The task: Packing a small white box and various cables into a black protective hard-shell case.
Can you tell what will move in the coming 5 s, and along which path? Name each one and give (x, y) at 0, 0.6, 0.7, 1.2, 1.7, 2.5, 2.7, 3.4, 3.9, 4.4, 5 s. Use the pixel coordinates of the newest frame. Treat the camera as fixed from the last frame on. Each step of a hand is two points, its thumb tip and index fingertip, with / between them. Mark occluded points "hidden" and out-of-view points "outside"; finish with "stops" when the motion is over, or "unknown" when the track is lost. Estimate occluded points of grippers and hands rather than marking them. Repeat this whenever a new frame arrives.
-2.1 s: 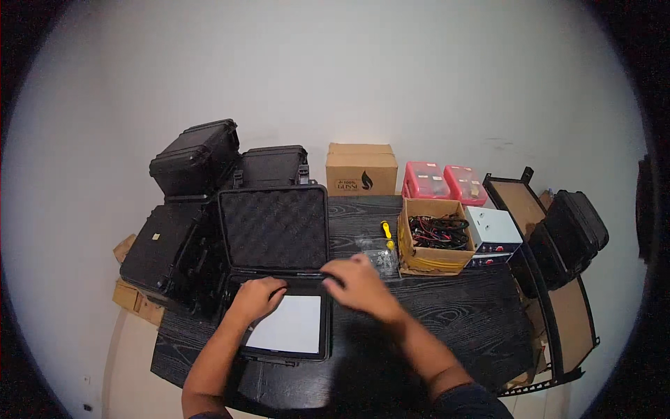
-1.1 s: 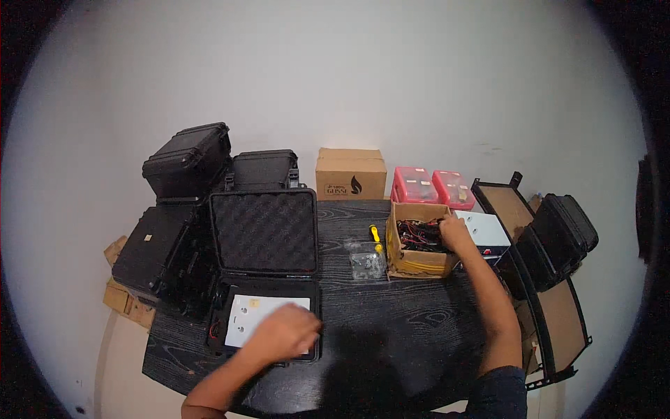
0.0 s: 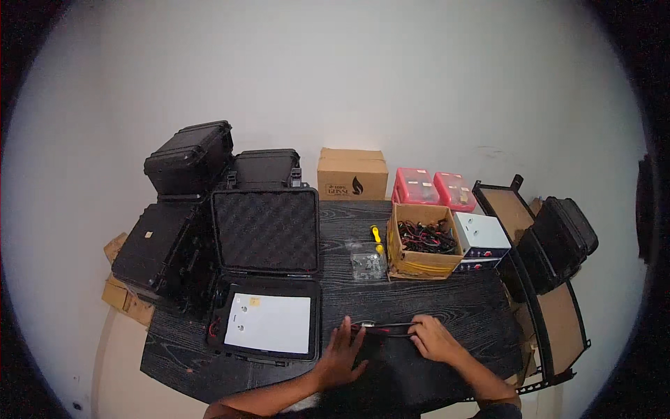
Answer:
black and red cable with metal connector: (389, 329) (396, 322) (395, 323) (379, 344) (378, 351) (259, 283) (256, 286) (258, 285) (261, 287) stops
left hand: (369, 360)/(362, 327) (357, 356)/(361, 339) (356, 356)/(362, 340) (356, 354)/(366, 341) (355, 365)/(368, 349) (241, 281)/(249, 273) (237, 286)/(245, 278) (234, 284)/(239, 276) (238, 288)/(243, 280) (243, 287)/(250, 280) (253, 298)/(254, 289)
right hand: (413, 338)/(411, 331) (407, 343)/(409, 322) (407, 343)/(408, 322) (396, 352)/(388, 343) (398, 358)/(385, 353) (276, 289)/(276, 282) (274, 293)/(273, 286) (290, 294)/(282, 286) (292, 301)/(289, 290) (439, 238)/(443, 231) (442, 238)/(439, 232)

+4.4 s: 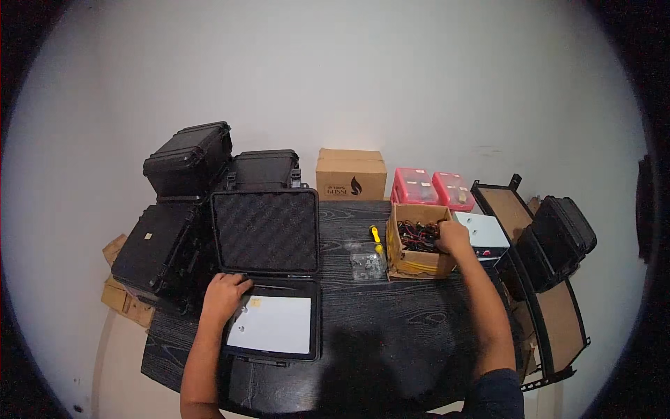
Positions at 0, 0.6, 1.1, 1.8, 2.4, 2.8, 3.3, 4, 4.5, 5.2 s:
black and red cable with metal connector: hidden hidden (447, 208) (452, 229) (448, 269) (394, 325) (381, 329) (377, 355) (294, 301) (260, 291)
left hand: (243, 289)/(250, 281) (253, 299)/(254, 290) (256, 298)/(255, 289) (330, 352)/(334, 340) (367, 370)/(377, 346) (361, 357)/(366, 335) (355, 360)/(368, 346) (356, 367)/(367, 352) (265, 306)/(280, 290) (237, 291)/(244, 282)
right hand: (437, 237)/(441, 230) (440, 238)/(437, 231) (454, 205)/(452, 200) (471, 232)/(466, 227) (469, 255)/(465, 254) (415, 322)/(406, 322) (389, 348)/(383, 333) (387, 362)/(385, 354) (317, 310)/(307, 295) (284, 294)/(281, 287)

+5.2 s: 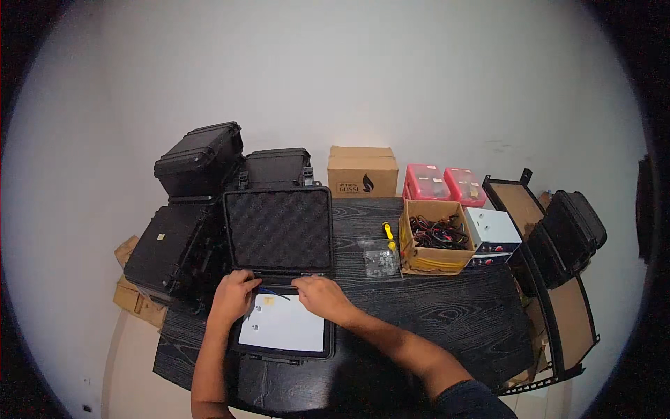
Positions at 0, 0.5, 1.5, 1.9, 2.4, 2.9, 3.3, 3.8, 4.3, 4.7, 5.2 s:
black hard-shell case: (278, 272) (278, 272) (278, 272) (280, 272) (271, 302) (274, 315) (275, 316) (274, 316) (276, 314) (276, 316) (284, 322)
left hand: (252, 289)/(259, 280) (275, 289)/(257, 286) (267, 288)/(258, 285) (257, 297)/(250, 272) (201, 306)/(193, 272) (208, 357)/(209, 321) (213, 355)/(217, 324) (229, 353)/(218, 326) (246, 357)/(216, 324) (245, 358)/(215, 323) (236, 338)/(218, 310)
right hand: (298, 291)/(296, 285) (297, 302)/(301, 292) (308, 271)/(305, 257) (324, 236)/(338, 207) (316, 294)/(303, 268) (324, 366)/(300, 345) (301, 367)/(292, 330) (304, 367)/(291, 338) (311, 337)/(298, 315) (306, 292)/(297, 271) (328, 326)/(326, 293)

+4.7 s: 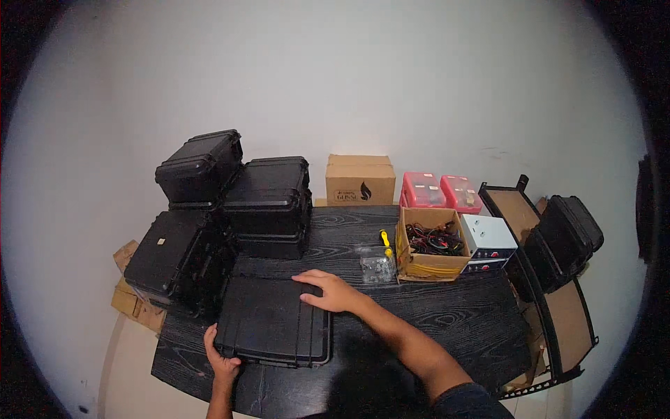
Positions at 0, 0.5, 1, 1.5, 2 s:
black hard-shell case: (273, 321) (281, 327) (297, 354) (305, 323) (305, 169)
left hand: (243, 361)/(213, 327) (234, 342)/(216, 314) (243, 367)/(245, 341) (262, 374)/(251, 323) (253, 194)/(255, 161)
right hand: (303, 297)/(295, 277) (325, 330)/(323, 298) (344, 401)/(346, 353) (345, 382)/(357, 331) (328, 221)/(355, 165)

